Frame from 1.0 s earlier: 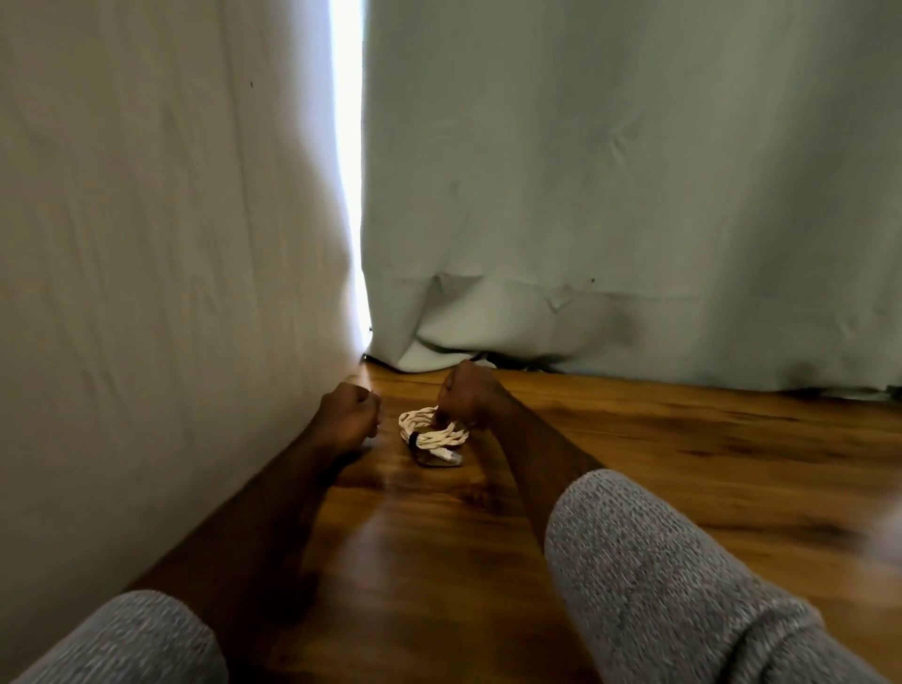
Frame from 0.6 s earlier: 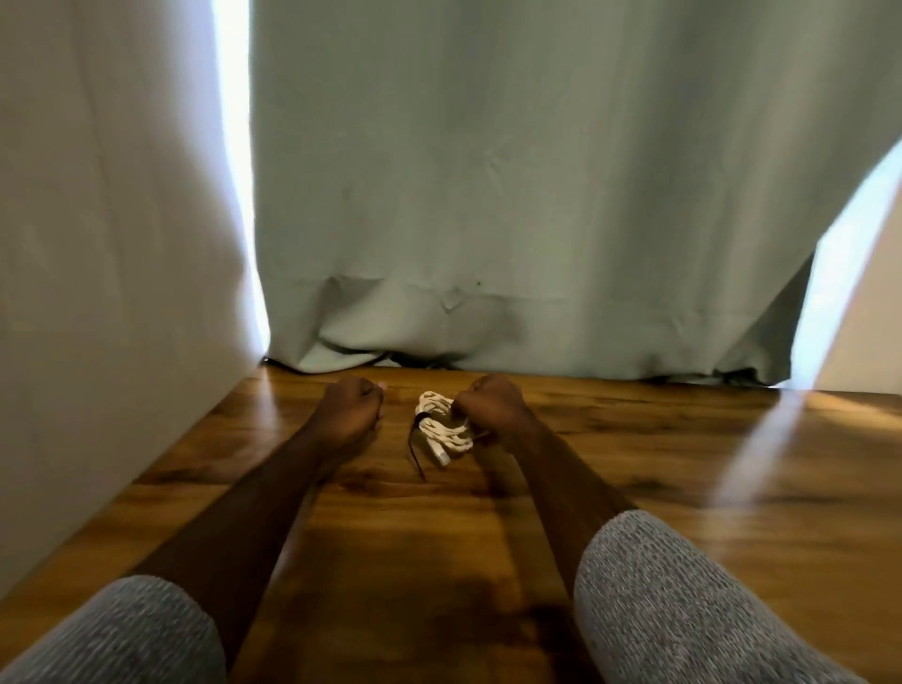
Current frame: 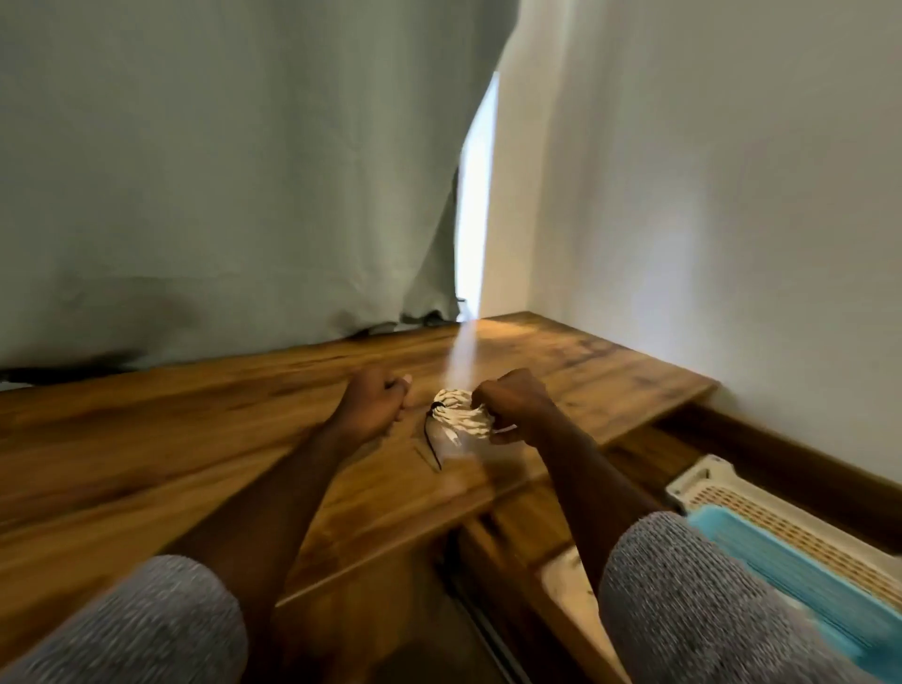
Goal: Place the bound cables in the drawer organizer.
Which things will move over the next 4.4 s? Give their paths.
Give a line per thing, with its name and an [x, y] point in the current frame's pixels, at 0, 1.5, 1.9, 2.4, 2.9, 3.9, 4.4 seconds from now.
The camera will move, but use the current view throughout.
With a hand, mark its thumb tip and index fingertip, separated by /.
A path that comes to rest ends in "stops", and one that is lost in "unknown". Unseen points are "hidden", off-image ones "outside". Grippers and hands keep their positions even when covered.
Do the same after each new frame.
coiled white cable with black tie: [461, 415] outside outside outside outside hidden hidden
wooden desk drawer: [655, 501] [655, 501] [655, 501] [776, 657] [646, 535] [509, 508] [507, 504]
left hand: [407, 377]/[405, 407] [796, 529]/[779, 553] outside outside [682, 617]/[694, 562] [472, 598]/[497, 536] [477, 593]/[500, 532]
right hand: [471, 407]/[480, 411] [862, 534]/[869, 542] outside outside [693, 568]/[712, 528] [531, 517]/[562, 478] [533, 517]/[560, 473]

